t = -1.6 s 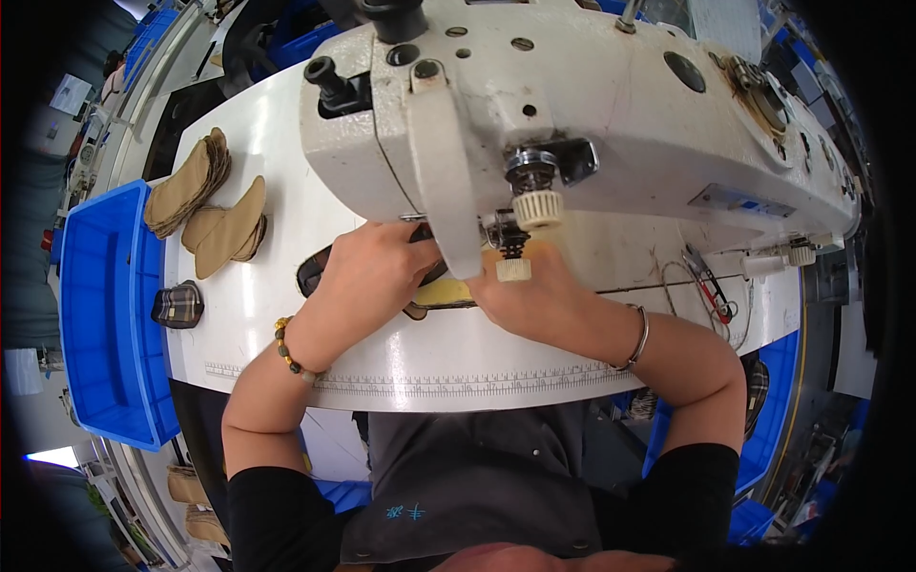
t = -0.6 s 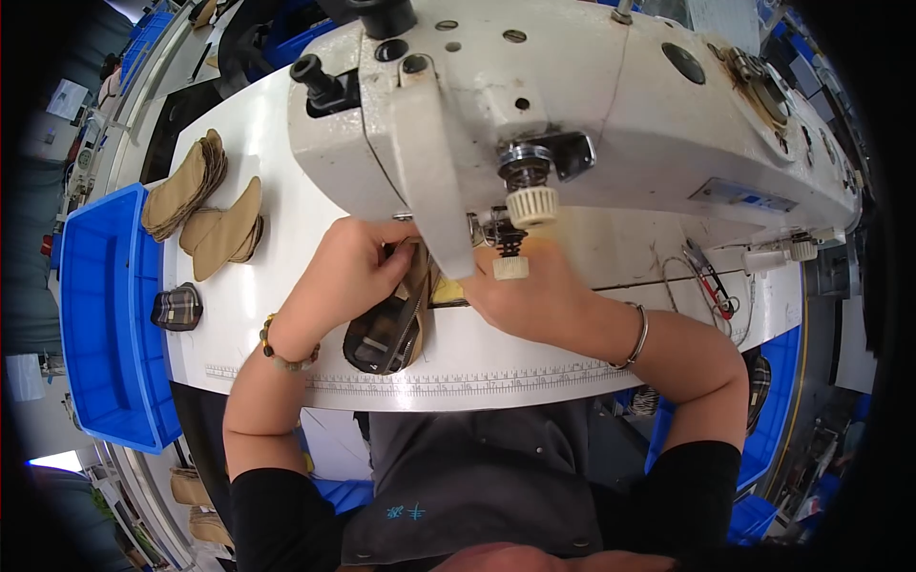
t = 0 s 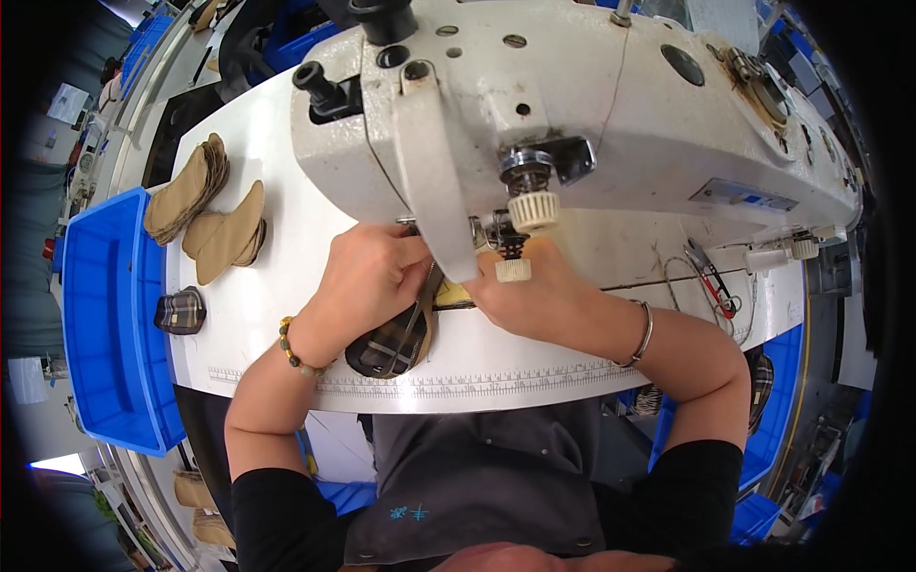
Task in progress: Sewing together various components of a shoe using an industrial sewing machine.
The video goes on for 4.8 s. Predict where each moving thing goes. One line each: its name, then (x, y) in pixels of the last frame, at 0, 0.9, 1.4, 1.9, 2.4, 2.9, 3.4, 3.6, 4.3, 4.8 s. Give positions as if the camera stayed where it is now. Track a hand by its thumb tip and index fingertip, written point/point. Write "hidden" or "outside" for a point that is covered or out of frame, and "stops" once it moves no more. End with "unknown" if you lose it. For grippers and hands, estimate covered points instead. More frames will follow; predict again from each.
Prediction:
plaid fabric zippered shell: (399, 317) (408, 314) (423, 325) (430, 323) (420, 309) (433, 307) (431, 297) (429, 286) (433, 279) (424, 268)
left hand: (420, 260)/(432, 254) (404, 231)/(417, 228) (445, 293)/(427, 288) (427, 309)/(442, 283) (419, 293)/(438, 278) (425, 333)/(453, 304) (442, 326)/(463, 294) (440, 298)/(455, 274) (437, 308)/(451, 281) (437, 269)/(453, 255)
right hand: (481, 294)/(484, 285) (481, 284)/(482, 274) (467, 336)/(474, 326) (467, 329)/(474, 324) (463, 354)/(471, 340) (468, 376)/(476, 358) (478, 371)/(488, 356) (480, 348)/(488, 336) (474, 351)/(479, 335) (476, 320)/(481, 309)

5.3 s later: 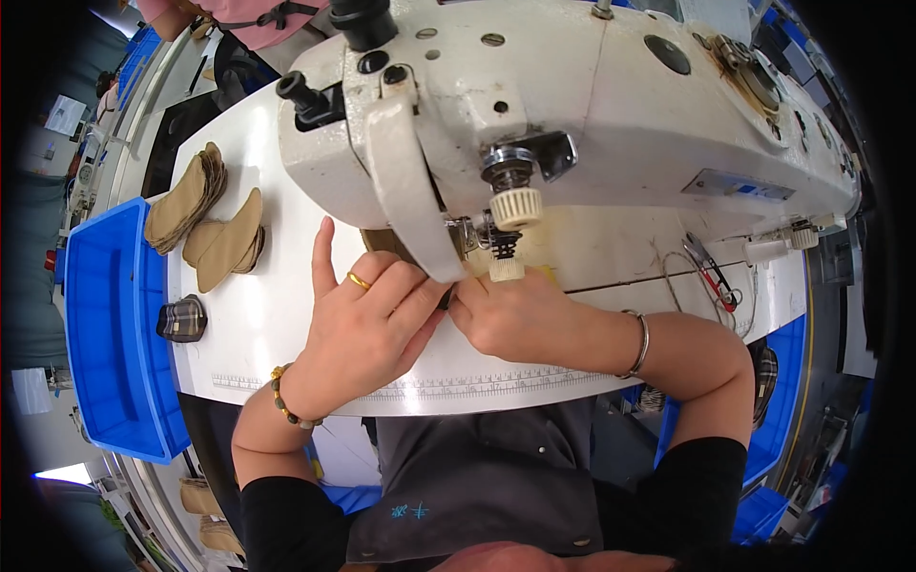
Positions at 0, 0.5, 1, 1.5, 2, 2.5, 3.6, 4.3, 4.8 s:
plaid fabric zippered shell: (398, 250) (404, 251) (416, 247) (397, 233) (379, 220) (380, 217) (378, 217) (379, 221) (367, 224)
left hand: (425, 309)/(443, 279) (437, 304)/(449, 287) (442, 302)/(458, 289) (440, 276)/(450, 261) (422, 258)/(436, 241) (432, 254)/(442, 243) (423, 261)/(443, 240) (419, 263)/(444, 248) (411, 260)/(431, 248)
right hand: (471, 314)/(477, 310) (479, 345)/(472, 316) (478, 346)/(473, 318) (478, 315)/(461, 288) (478, 294)/(453, 263) (479, 279)/(459, 257) (482, 252)/(473, 247) (495, 273)/(473, 248) (488, 284)/(488, 276)

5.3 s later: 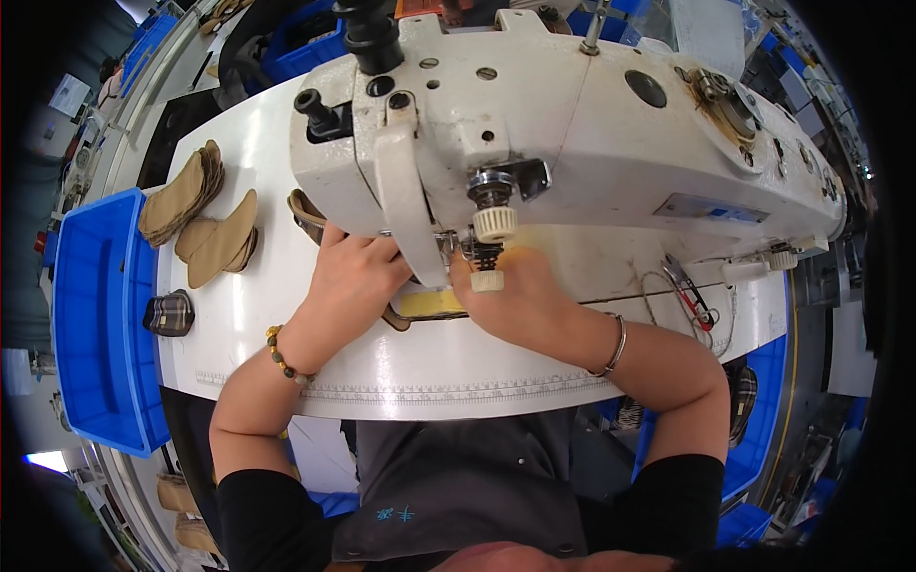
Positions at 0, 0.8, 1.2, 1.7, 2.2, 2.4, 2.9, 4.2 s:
left hand: (397, 272)/(411, 261) (395, 273)/(413, 252) (398, 259)/(408, 239) (412, 275)/(423, 257) (409, 277)/(421, 255) (403, 270)/(414, 251) (403, 268)/(420, 253) (400, 285)/(416, 265)
right hand: (465, 277)/(461, 269) (464, 295)/(470, 290) (460, 284)/(448, 265) (466, 291)/(454, 273) (470, 294)/(470, 290) (479, 298)/(477, 297) (471, 306)/(477, 303) (468, 288)/(478, 284)

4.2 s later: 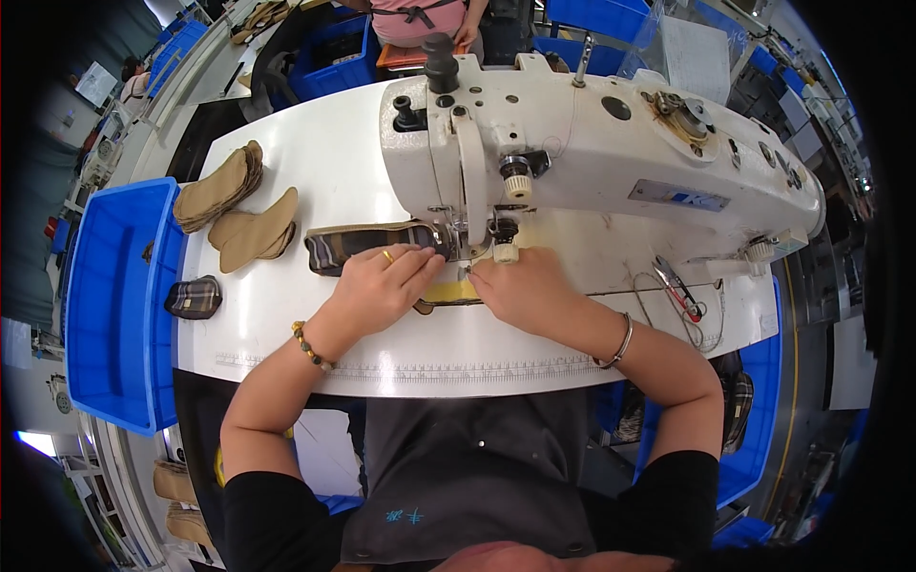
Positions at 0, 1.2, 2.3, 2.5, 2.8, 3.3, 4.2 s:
plaid fabric zippered shell: (375, 245) (739, 384) hidden hidden hidden hidden hidden
plaid fabric zippered shell: (193, 297) (193, 297) (353, 353) (412, 368) (415, 438) (437, 444) (452, 415)
tan oval lining piece: (259, 232) (339, 254) (410, 279) stops
left hand: (424, 275)/(439, 258) (388, 276)/(390, 269) (405, 395)/(403, 390) (386, 387)/(382, 369) (416, 420)/(417, 425) (432, 441)/(425, 433) (451, 434)/(451, 428)
right hand: (482, 282)/(490, 280) (734, 379)/(747, 369) (409, 368)/(400, 358) (431, 379)/(424, 366) (455, 436)/(455, 425) (445, 451)/(456, 434) (474, 388)/(467, 392)

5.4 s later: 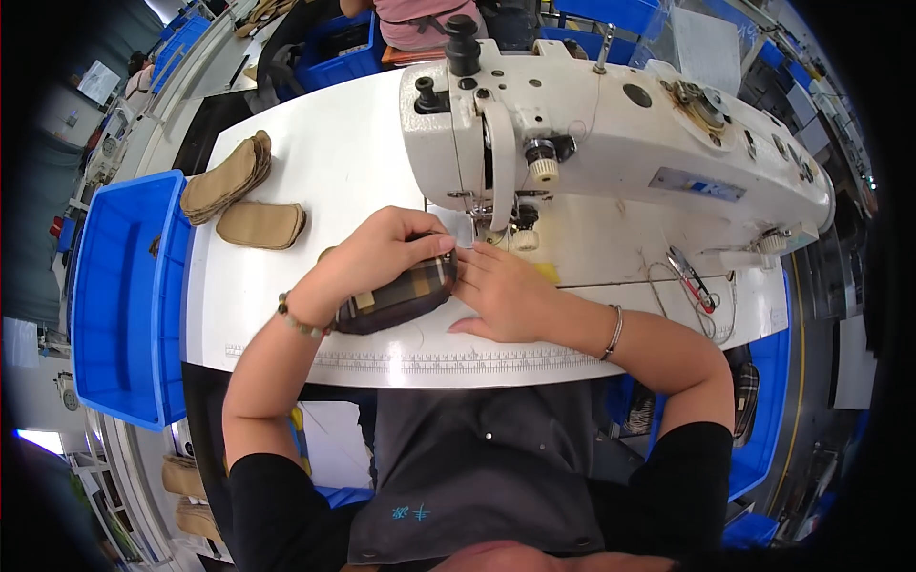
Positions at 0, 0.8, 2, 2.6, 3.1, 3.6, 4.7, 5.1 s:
plaid fabric zippered shell: (394, 290) (403, 272) (391, 273) (399, 267) (407, 244) (411, 240) (400, 237) (398, 238)
tan oval lining piece: (386, 267) (390, 249) (381, 245) (386, 248) (385, 226) hidden hidden hidden
left hand: (447, 242)/(444, 249) (455, 235)/(459, 231) (457, 247)/(453, 243) (462, 232)/(456, 224) (462, 202)/(470, 182) (444, 202)/(451, 184) (465, 234)/(472, 227) (466, 243)/(468, 227)
right hand: (457, 329)/(446, 282) (482, 280)/(470, 264) (491, 302)/(478, 280) (495, 294)/(479, 264) (509, 271)/(488, 235) (508, 264)/(487, 237) (490, 248)/(490, 244) (499, 261)/(487, 248)

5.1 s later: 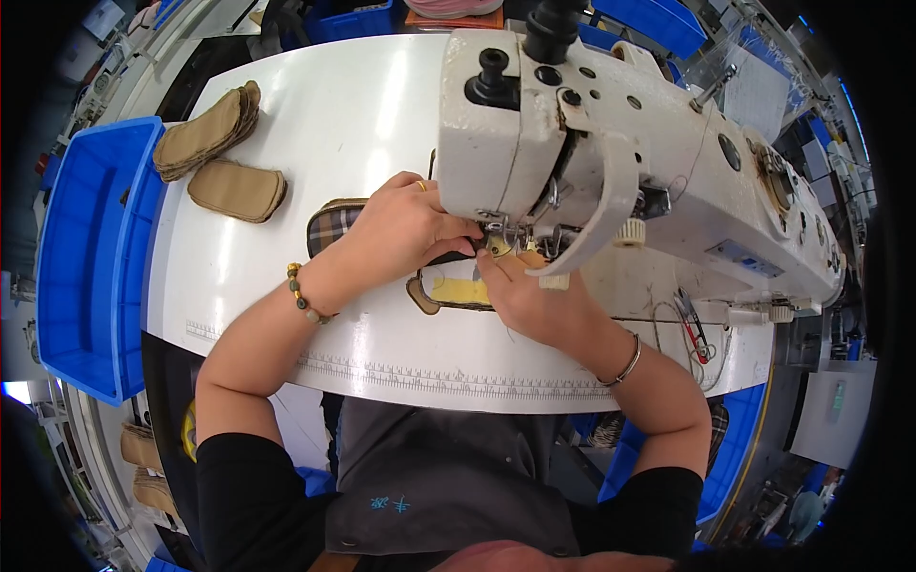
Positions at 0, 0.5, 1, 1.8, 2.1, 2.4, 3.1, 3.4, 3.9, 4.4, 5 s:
plaid fabric zippered shell: (389, 233) (394, 241) (395, 241) (400, 302) (399, 299) (403, 307) (421, 312) (422, 312) (421, 309) (444, 298) (441, 312)
left hand: (466, 252)/(471, 234) (465, 243)/(473, 223) (467, 234)/(476, 214) (460, 237)/(464, 197) (457, 235)/(459, 194) (453, 239)/(451, 208) (442, 231)/(439, 208) (435, 220)/(436, 203) (440, 215)/(434, 208) (425, 281)/(466, 246) (438, 302)/(468, 277)
right hand: (497, 275)/(486, 259) (500, 274)/(487, 251) (502, 283)/(486, 256) (492, 282)/(478, 258) (489, 285)/(481, 261) (489, 294)/(491, 283) (473, 322)/(482, 307) (475, 347)/(481, 337) (461, 337)/(462, 330) (461, 322)/(469, 312) (481, 369)/(496, 362)

